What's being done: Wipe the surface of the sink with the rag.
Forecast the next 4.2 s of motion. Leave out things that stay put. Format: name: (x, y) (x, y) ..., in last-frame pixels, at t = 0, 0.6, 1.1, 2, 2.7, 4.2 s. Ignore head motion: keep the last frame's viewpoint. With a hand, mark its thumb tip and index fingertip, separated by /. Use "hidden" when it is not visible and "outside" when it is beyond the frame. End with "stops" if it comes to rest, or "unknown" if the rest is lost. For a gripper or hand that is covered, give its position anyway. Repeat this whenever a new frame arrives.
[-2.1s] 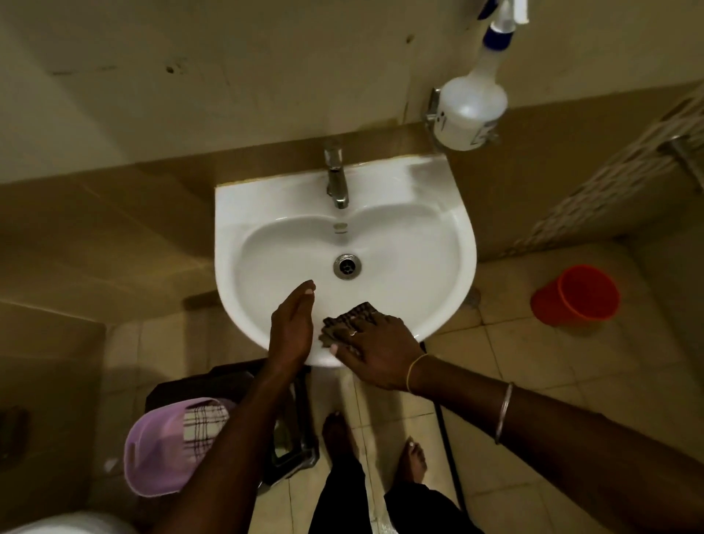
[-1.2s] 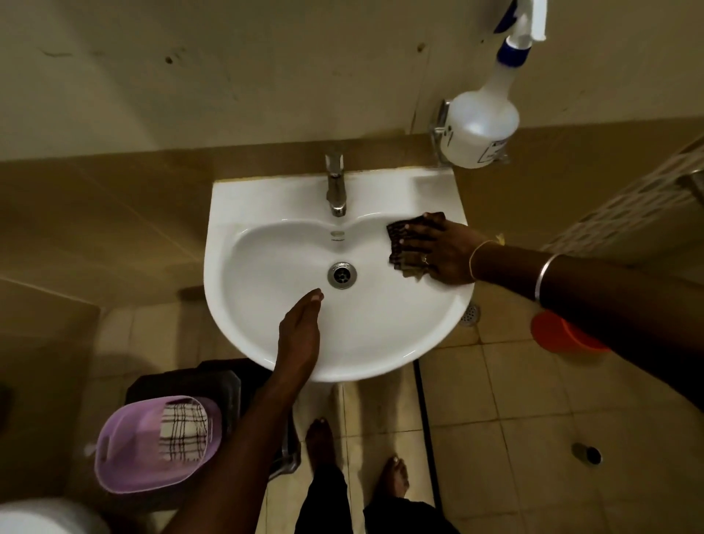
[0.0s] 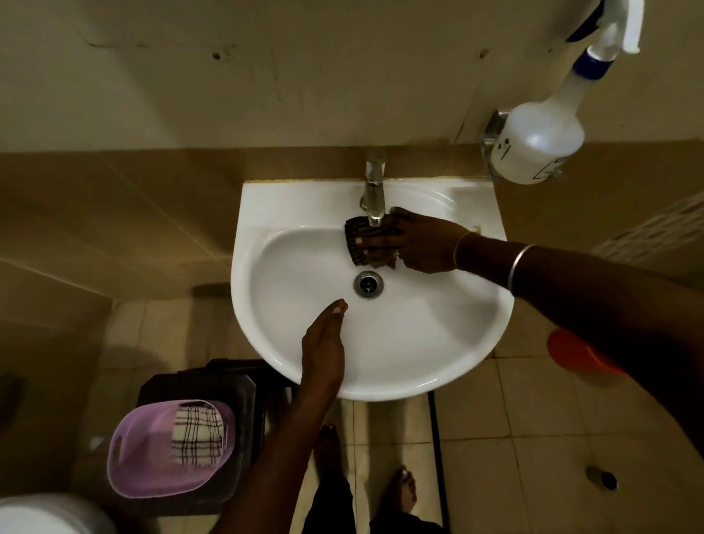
dark brown plaid rag: (366, 240) (435, 258) (350, 274) (385, 338) (455, 298) (265, 273)
left hand: (339, 311)/(346, 300) (339, 311)/(351, 304) (287, 301)/(295, 288) (325, 294)/(330, 286) (334, 312)/(337, 304) (209, 271)/(227, 260)
right hand: (413, 255)/(390, 253) (455, 293)/(442, 268) (322, 298)/(338, 267) (390, 369)/(381, 344) (458, 330)/(454, 313) (233, 317)/(243, 267)

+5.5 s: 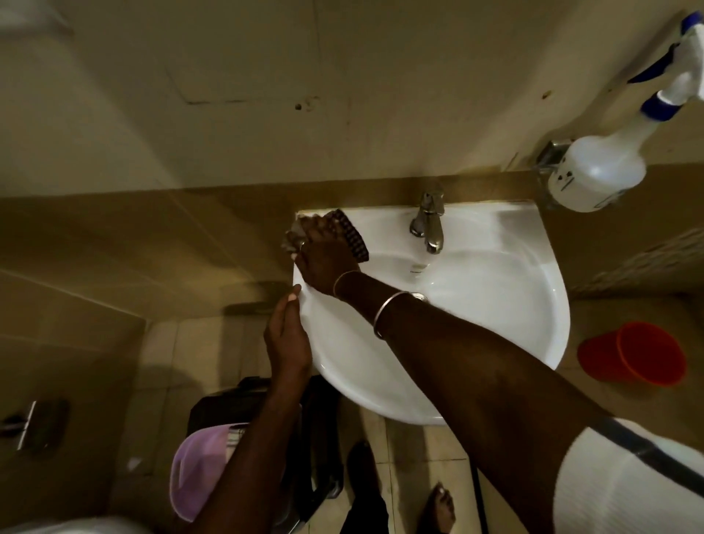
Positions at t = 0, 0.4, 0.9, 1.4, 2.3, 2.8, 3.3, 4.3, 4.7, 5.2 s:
dark brown plaid rag: (332, 233) (381, 225) (318, 283) (337, 364) (548, 343) (542, 272) (511, 236) (450, 214) (454, 235) (359, 254)
left hand: (292, 297)/(298, 285) (297, 302)/(303, 292) (262, 304)/(271, 292) (302, 312)/(312, 299) (513, 369)/(522, 366) (532, 324)/(532, 314) (510, 284)/(503, 250) (406, 318)/(404, 293) (397, 323)/(396, 299) (351, 318)/(352, 297)
right hand: (297, 252)/(295, 231) (362, 238)/(372, 215) (283, 309)/(277, 293) (325, 407)/(321, 365) (505, 382)/(519, 380) (518, 309)/(503, 284) (501, 258)/(506, 222) (467, 213)/(453, 217) (430, 256)/(447, 224) (378, 269)/(364, 245)

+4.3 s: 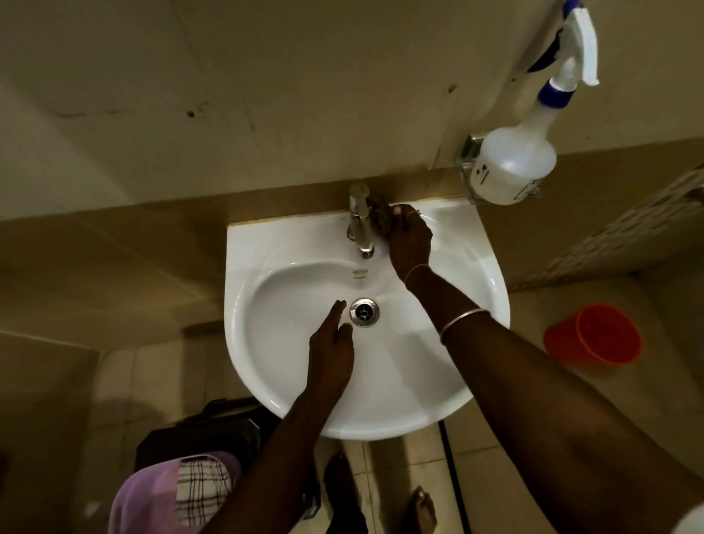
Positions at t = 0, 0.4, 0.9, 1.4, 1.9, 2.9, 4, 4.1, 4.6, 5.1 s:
dark brown plaid rag: (384, 216) (385, 238) (287, 267) (347, 287) (406, 290) (316, 386) (268, 342) (261, 322) (241, 319) (245, 439)
left hand: (344, 327)/(343, 302) (335, 334)/(334, 308) (284, 334)/(285, 311) (297, 339)/(296, 316) (324, 342)/(326, 319) (284, 337)/(288, 313) (228, 356)/(232, 333) (222, 354)/(226, 331) (229, 344)/(234, 328) (217, 405)/(236, 393)
right hand: (400, 213)/(388, 218) (367, 260)/(381, 225) (315, 278)/(299, 254) (374, 297)/(336, 286) (421, 306)/(399, 286) (309, 405)/(309, 375) (243, 344)/(276, 329) (238, 320)/(276, 315) (253, 331)/(253, 323) (272, 388)/(254, 389)

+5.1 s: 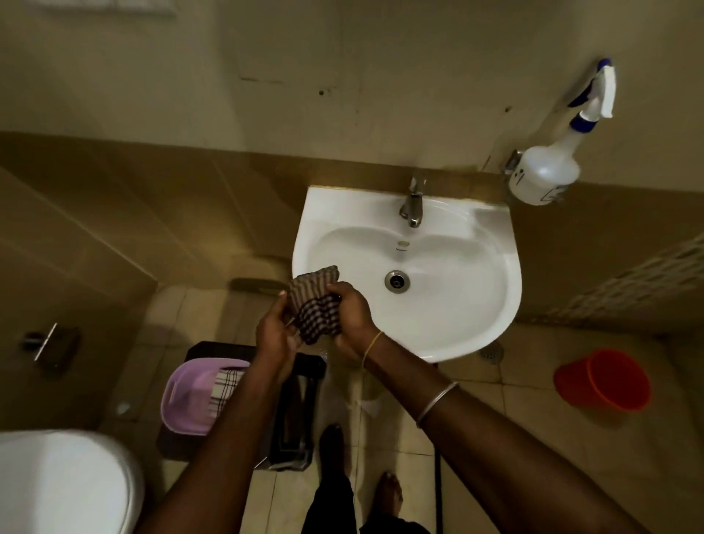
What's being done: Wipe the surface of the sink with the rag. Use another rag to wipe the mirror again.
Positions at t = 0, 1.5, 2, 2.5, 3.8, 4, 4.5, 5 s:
dark brown plaid rag: (315, 303) (184, 381) (190, 382) (196, 382) (208, 389) (208, 389) (208, 389) hidden
cream plaid rag: (224, 391) (224, 391) (234, 382) (229, 381) (376, 297) (405, 292) (438, 248) (424, 111)
left hand: (286, 296)/(299, 296) (190, 373)/(200, 370) unknown
right hand: (329, 292)/(315, 291) (212, 388)/(209, 385) (218, 395)/(238, 392) (222, 392)/(240, 384) (394, 279)/(376, 279) (404, 289)/(396, 280) (445, 249)/(434, 235) (444, 91)/(421, 84)

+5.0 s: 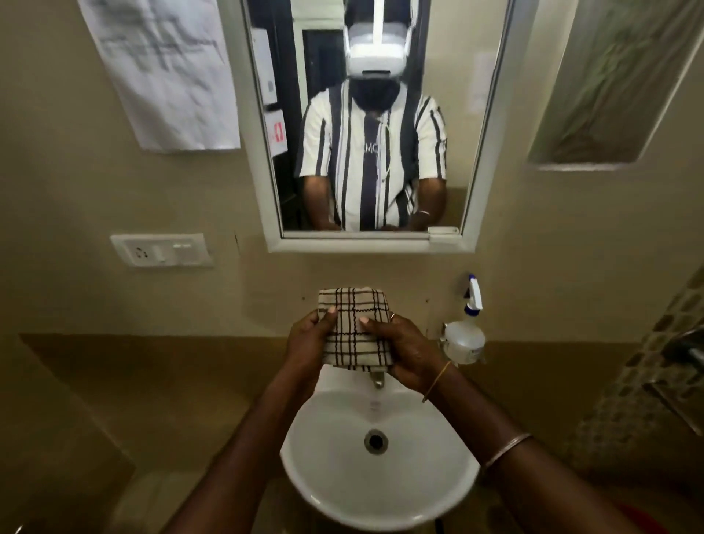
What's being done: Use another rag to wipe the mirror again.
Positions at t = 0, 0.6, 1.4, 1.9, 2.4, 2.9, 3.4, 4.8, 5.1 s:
cream plaid rag: (354, 328) (319, 189) (335, 171) (332, 193) (330, 221) (331, 242) (339, 216) (359, 158) (390, 22)
left hand: (334, 309)/(345, 311) (286, 158)/(301, 164) (301, 91)/(309, 99) (275, 130)/(280, 138) (304, 200)/(314, 196) (320, 204)/(324, 197) (324, 194)/(322, 168) (339, 132)/(327, 97) (304, 65)/(308, 55)
right hand: (359, 322)/(351, 313) (322, 181)/(319, 165) (370, 189)/(330, 193) (354, 205)/(363, 182) (356, 202)/(348, 183) (376, 182)/(351, 199) (356, 189)/(349, 173) (357, 156)/(361, 129) (377, 37)/(404, 6)

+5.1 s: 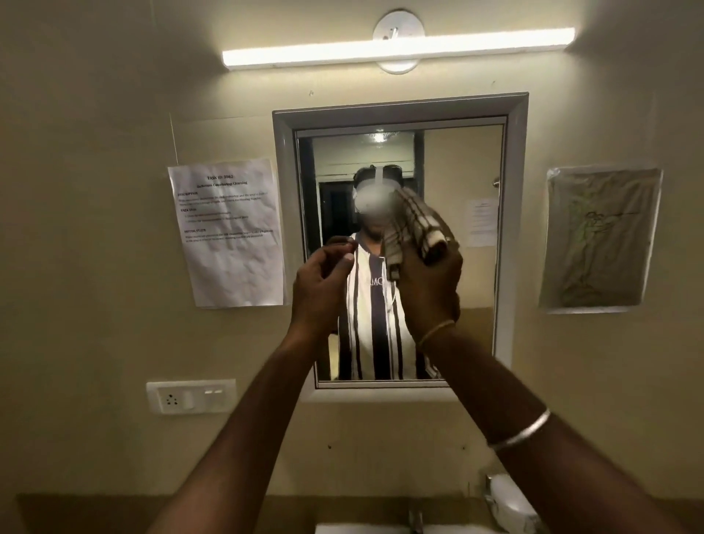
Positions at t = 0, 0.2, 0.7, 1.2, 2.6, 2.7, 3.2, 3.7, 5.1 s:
cream plaid rag: (414, 228) (373, 151) (324, 151) (337, 151) (314, 155) (319, 155) (476, 150) (479, 213) (451, 346)
left hand: (349, 259)/(351, 250) (334, 236)/(340, 221) (285, 225)/(289, 200) (301, 228)/(292, 206) (291, 236)/(291, 209) (291, 236)/(291, 209) (301, 236)/(297, 212) (300, 239)/(300, 214) (318, 248)/(317, 223)
right hand: (406, 241)/(424, 220) (374, 179)/(380, 137) (296, 197)/(299, 141) (316, 194)/(314, 144) (297, 198)/(290, 151) (305, 197)/(298, 151) (444, 180)/(464, 130) (446, 237)/(474, 193) (417, 368)/(437, 334)

